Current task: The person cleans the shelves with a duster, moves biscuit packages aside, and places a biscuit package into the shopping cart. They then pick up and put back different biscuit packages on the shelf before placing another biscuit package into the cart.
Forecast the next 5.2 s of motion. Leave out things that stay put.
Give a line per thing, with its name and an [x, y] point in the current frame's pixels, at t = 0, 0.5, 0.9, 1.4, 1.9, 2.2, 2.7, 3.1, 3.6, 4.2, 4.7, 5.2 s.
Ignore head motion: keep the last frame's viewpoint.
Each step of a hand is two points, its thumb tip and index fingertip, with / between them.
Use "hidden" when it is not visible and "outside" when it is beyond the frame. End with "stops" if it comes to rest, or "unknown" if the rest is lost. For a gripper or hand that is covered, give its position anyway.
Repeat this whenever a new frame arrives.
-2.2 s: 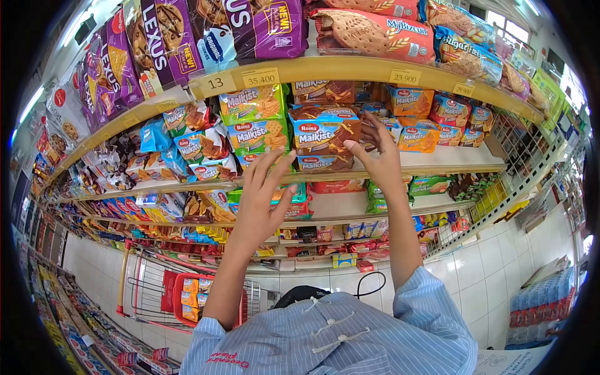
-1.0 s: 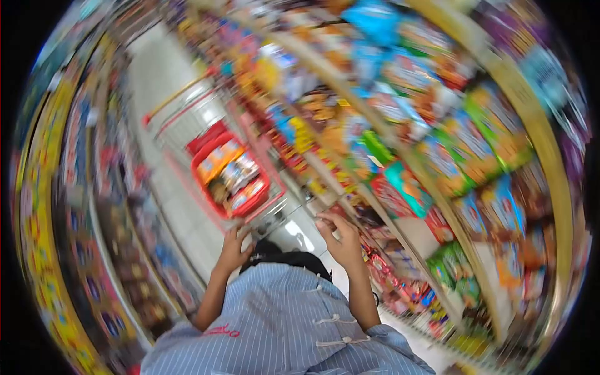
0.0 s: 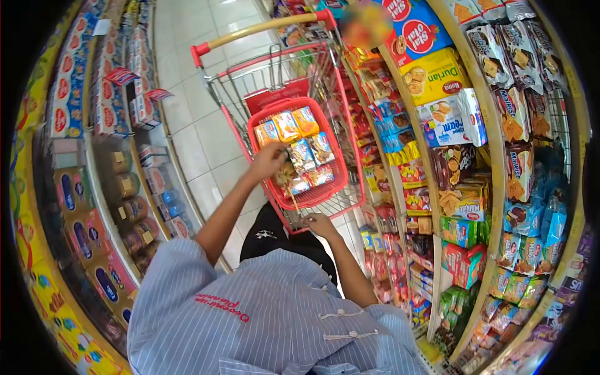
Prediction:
green and brown feather duster: [285, 176] [286, 184] [347, 209] [366, 153] [373, 157] [364, 179] [288, 245] [292, 232] [287, 217] [223, 228] [276, 226] [279, 204]
blue and white Malkist biscuit pack: [301, 155] [305, 159] [305, 161] [322, 168] [342, 210] [331, 241] [283, 256] [264, 267] [218, 282] [214, 289] [251, 285] [249, 253]
left hand: [285, 155]/[286, 147] [308, 172]/[309, 136] [306, 174]/[314, 138] [343, 203]/[322, 152] [352, 239]/[326, 222] [347, 272]/[331, 247] [298, 277]/[291, 259] [279, 300]/[274, 276] [224, 314]/[206, 299] [219, 316]/[201, 304] [255, 321]/[236, 303] [259, 284]/[235, 263]
right hand: [300, 224]/[304, 223] [299, 224]/[302, 222] [360, 273]/[363, 273] [346, 205]/[363, 190] [363, 227]/[368, 208] [364, 255]/[359, 239] [340, 281]/[336, 273] [321, 286]/[319, 277] [293, 290]/[292, 284] [244, 284]/[249, 275] [266, 289]/[264, 289] [286, 285]/[290, 269]

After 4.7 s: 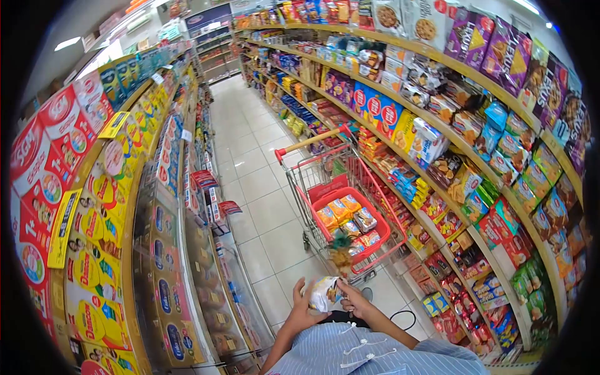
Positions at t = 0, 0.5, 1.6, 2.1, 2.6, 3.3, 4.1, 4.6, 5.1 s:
green and brown feather duster: [341, 253] [338, 235] [360, 208] [367, 218] [371, 168] [347, 227] stops
blue and white Malkist biscuit pack: [324, 293] [325, 266] [380, 222] [368, 216] [316, 247] [283, 302] [421, 280] [479, 282] [537, 265]
left hand: [329, 312]/[313, 281] [332, 278]/[312, 264] [383, 225]/[353, 221] [373, 227]/[345, 209] [323, 258]/[289, 239] [291, 310]/[261, 296] [417, 282]/[406, 270] [477, 287]/[465, 273] [524, 267]/[523, 247]
right hand: [339, 283]/[336, 290] [355, 267]/[356, 259] [397, 215]/[391, 217] [406, 220]/[403, 222] [407, 187]/[405, 184] [405, 362]/[405, 362] [462, 288]/[466, 267] [464, 313]/[488, 276] [548, 276]/[535, 264]

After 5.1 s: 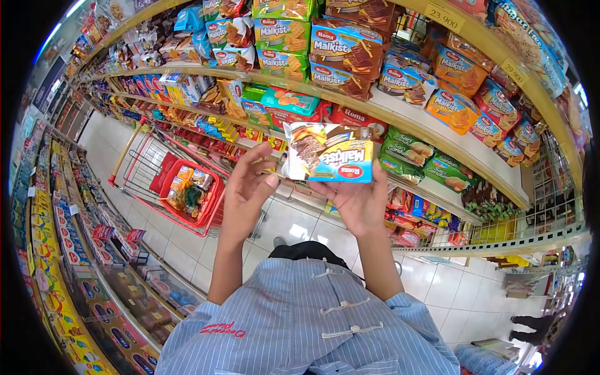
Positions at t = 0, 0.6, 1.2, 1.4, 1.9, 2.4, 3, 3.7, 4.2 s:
blue and white Malkist biscuit pack: [328, 153] [307, 172] [342, 159] [437, 111] [416, 90] [411, 89] [410, 87] hidden hidden
left hand: [273, 176]/[263, 145] [274, 174]/[272, 132] [313, 197]/[303, 153] [298, 196]/[295, 163] [268, 236]/[264, 223] [286, 226]/[282, 212] [280, 233]/[276, 218] [214, 240]/[211, 237] [183, 299]/[185, 306]
right hand: [380, 158]/[340, 146] [358, 139]/[321, 155] [352, 180]/[367, 150] [444, 135]/[459, 108] [424, 111]/[440, 84] [425, 115]/[447, 106] [419, 105]/[442, 99] [220, 179]/[221, 171] [163, 198]/[165, 201]

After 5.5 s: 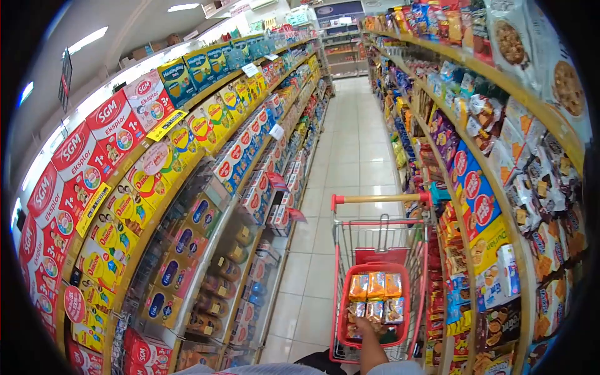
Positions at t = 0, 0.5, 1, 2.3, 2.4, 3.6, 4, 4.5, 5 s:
green and brown feather duster: [373, 329] [384, 336] outside [342, 322] [325, 330] [316, 315] [350, 348] outside outside
blue and white Malkist biscuit pack: [394, 310] [394, 310] [395, 309] [327, 334] [338, 310] [296, 332] outside outside outside
left hand: [268, 364]/[264, 366] [340, 291]/[342, 289] [395, 315]/[383, 309] [312, 316]/[330, 316] [315, 312]/[333, 312] [285, 314]/[303, 314] [277, 374]/[308, 372] outside outside
right hand: [353, 316]/[351, 320] [380, 358]/[376, 355] outside [373, 348]/[372, 341] [372, 345]/[372, 339] [336, 347]/[345, 343] outside outside outside

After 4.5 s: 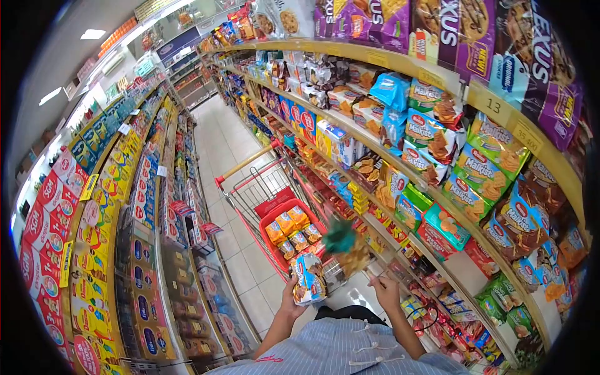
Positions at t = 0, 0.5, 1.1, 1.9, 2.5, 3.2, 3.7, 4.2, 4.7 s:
green and brown feather duster: [346, 247] [337, 264] [251, 272] [253, 239] [251, 265] [253, 252] [262, 217] [260, 232] [279, 228]
blue and white Malkist biscuit pack: [308, 278] [309, 292] [254, 292] [185, 240] [186, 247] [187, 257] [187, 249] [191, 254] [202, 261]
left hand: [293, 274]/[309, 269] [289, 285]/[309, 280] [244, 285]/[258, 279] [189, 252]/[198, 243] [185, 256]/[200, 247] [204, 266]/[190, 250] [202, 264]/[187, 248] [205, 267]/[190, 253] [196, 263]/[213, 264]
right hand: [369, 280]/[370, 286] [357, 285]/[356, 291] [267, 281]/[271, 283] [230, 253]/[234, 251] [224, 255]/[232, 253] [230, 253]/[236, 253] [243, 237]/[246, 231] [250, 246]/[252, 239] [266, 256]/[265, 247]

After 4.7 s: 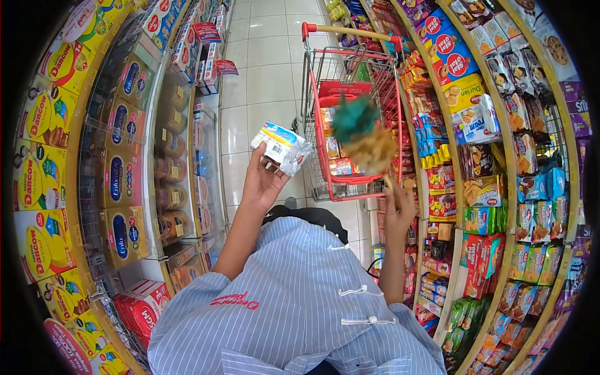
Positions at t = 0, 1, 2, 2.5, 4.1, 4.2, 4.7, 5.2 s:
green and brown feather duster: [364, 135] [343, 147] [343, 147] [343, 147] [343, 147] [343, 147] [345, 147] [357, 138]
blue and white Malkist biscuit pack: [280, 148] [351, 197] [471, 312] [481, 357] hidden hidden hidden hidden
left hand: [262, 144]/[278, 148] [341, 177]/[360, 194] [467, 317]/[472, 298] [459, 333]/[469, 323] unknown
right hand: [386, 191]/[391, 180] [373, 227]/[396, 202] [456, 329]/[465, 318] [480, 363]/[488, 363] unknown

